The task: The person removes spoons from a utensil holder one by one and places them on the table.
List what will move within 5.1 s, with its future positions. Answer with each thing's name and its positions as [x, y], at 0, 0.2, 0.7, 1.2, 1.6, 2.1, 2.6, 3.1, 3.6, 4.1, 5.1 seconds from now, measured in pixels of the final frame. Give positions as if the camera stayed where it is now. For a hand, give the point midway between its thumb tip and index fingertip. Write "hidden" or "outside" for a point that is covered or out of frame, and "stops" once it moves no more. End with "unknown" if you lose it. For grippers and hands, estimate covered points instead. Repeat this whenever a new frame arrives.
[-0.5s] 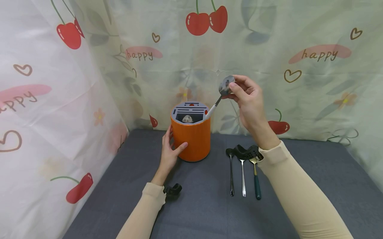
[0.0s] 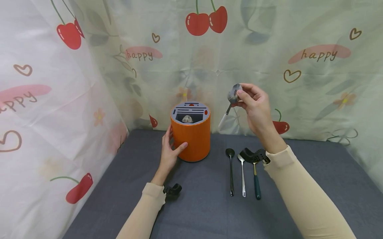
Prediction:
steel spoon with white handle: [229, 108] [234, 111] [242, 122] [249, 135] [255, 147] [264, 159] [269, 168] [270, 172] [269, 174] stops
right hand: [234, 90] [237, 93] [244, 103] [249, 116] [255, 125] [264, 135] [265, 145] [265, 151] [263, 155] stops

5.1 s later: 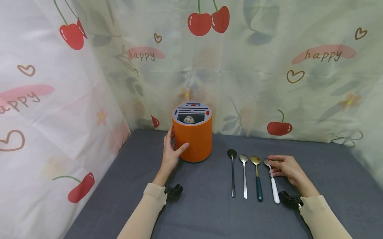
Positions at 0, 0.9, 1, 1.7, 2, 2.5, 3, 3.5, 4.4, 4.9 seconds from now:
right hand: [265, 158] [270, 157] [271, 156] [264, 140] [251, 130] [227, 117] [212, 113] [202, 113] [190, 116] [190, 115]

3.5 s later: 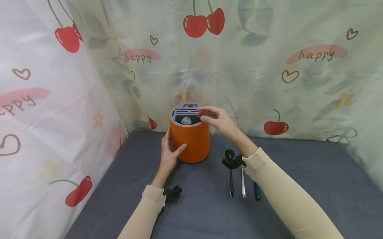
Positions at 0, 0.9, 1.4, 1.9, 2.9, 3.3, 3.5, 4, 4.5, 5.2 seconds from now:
steel spoon with white handle: [186, 121] [186, 121] [187, 119] [189, 115] [196, 104] [202, 98] [204, 98] [216, 96] [234, 100] [251, 115]
right hand: [199, 114] [187, 117] [187, 116] [189, 111] [203, 92] [211, 85] [213, 84] [225, 80] [239, 82] [251, 94]

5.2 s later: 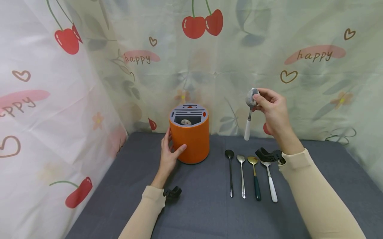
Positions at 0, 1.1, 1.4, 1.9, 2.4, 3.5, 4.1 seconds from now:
steel spoon with white handle: [250, 115] [261, 138] [270, 148] [279, 161] [283, 173] [282, 179] [282, 178]
right hand: [250, 94] [266, 116] [271, 124] [275, 137] [277, 150] [274, 158] [275, 158]

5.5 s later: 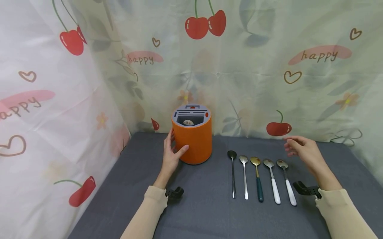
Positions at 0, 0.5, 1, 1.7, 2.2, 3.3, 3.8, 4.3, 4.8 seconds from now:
right hand: [281, 138] [266, 129] [257, 123] [240, 117] [224, 117] [200, 113] [190, 114] [187, 118] [187, 119]

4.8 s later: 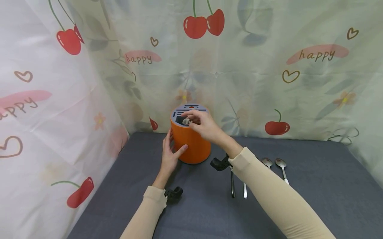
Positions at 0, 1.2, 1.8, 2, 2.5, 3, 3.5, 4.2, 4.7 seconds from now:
spoon with thin cream handle: [187, 121] [195, 113] [204, 108] [209, 106] [217, 105] [228, 110] [239, 116] [253, 118] [267, 122]
right hand: [186, 119] [197, 102] [209, 92] [214, 90] [223, 87] [233, 92] [241, 98] [254, 101] [267, 104]

